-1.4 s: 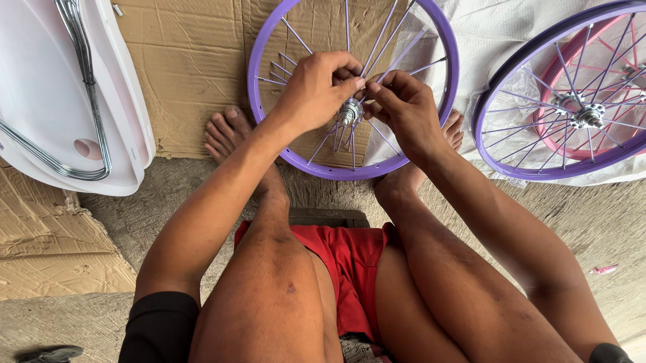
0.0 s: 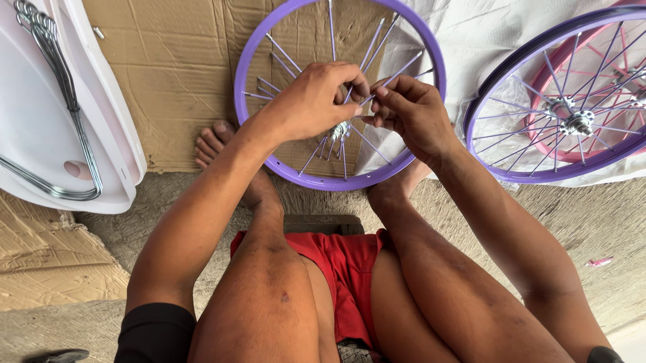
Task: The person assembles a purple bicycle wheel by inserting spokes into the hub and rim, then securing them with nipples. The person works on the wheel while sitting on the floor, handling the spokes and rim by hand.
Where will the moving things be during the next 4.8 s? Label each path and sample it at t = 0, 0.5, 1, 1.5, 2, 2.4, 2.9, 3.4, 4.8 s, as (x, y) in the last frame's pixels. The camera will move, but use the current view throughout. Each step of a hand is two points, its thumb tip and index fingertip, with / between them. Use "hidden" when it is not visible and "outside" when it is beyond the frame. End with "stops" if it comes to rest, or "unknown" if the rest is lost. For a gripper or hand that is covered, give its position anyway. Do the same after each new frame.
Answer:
purple spoked bicycle wheel: (340, 89) (341, 82) (339, 81) (341, 91) (327, 115) (327, 115) (318, 156) (322, 150) (347, 128)
small silver spoke nipple: hidden hidden hidden (461, 31) (471, 70) (490, 93) (417, 177) (416, 167) hidden
left hand: (379, 104)/(383, 87) (370, 107)/(379, 85) (385, 91)/(395, 62) (389, 86)/(402, 49) (401, 109)/(412, 90) (415, 120)/(408, 105) (391, 176)/(389, 160) (390, 165)/(396, 151) (431, 157)/(431, 144)

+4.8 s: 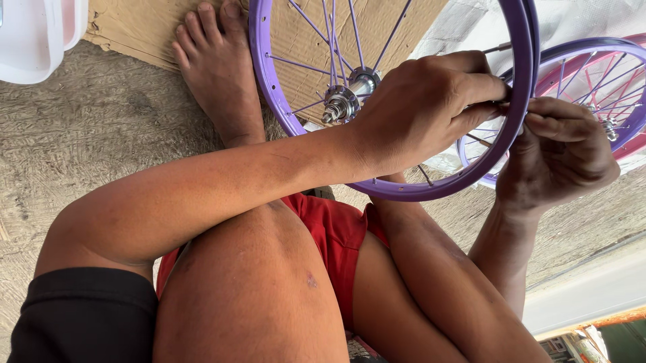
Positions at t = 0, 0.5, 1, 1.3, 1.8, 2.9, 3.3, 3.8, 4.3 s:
small silver spoke nipple: hidden (487, 130) (485, 118) (498, 111) hidden hidden hidden hidden hidden
left hand: (492, 116)/(500, 101) (465, 133)/(474, 113) (468, 126)/(483, 106) (476, 126)/(487, 107) (479, 127)/(483, 105) (477, 128)/(476, 104) (477, 130)/(485, 104) (486, 127)/(484, 106) (478, 131)/(487, 103)
right hand: (521, 107)/(539, 116) (480, 122)/(500, 129) (476, 113)/(502, 110) (492, 106)/(512, 107) (496, 105)/(511, 103) (502, 107)/(511, 108) stops

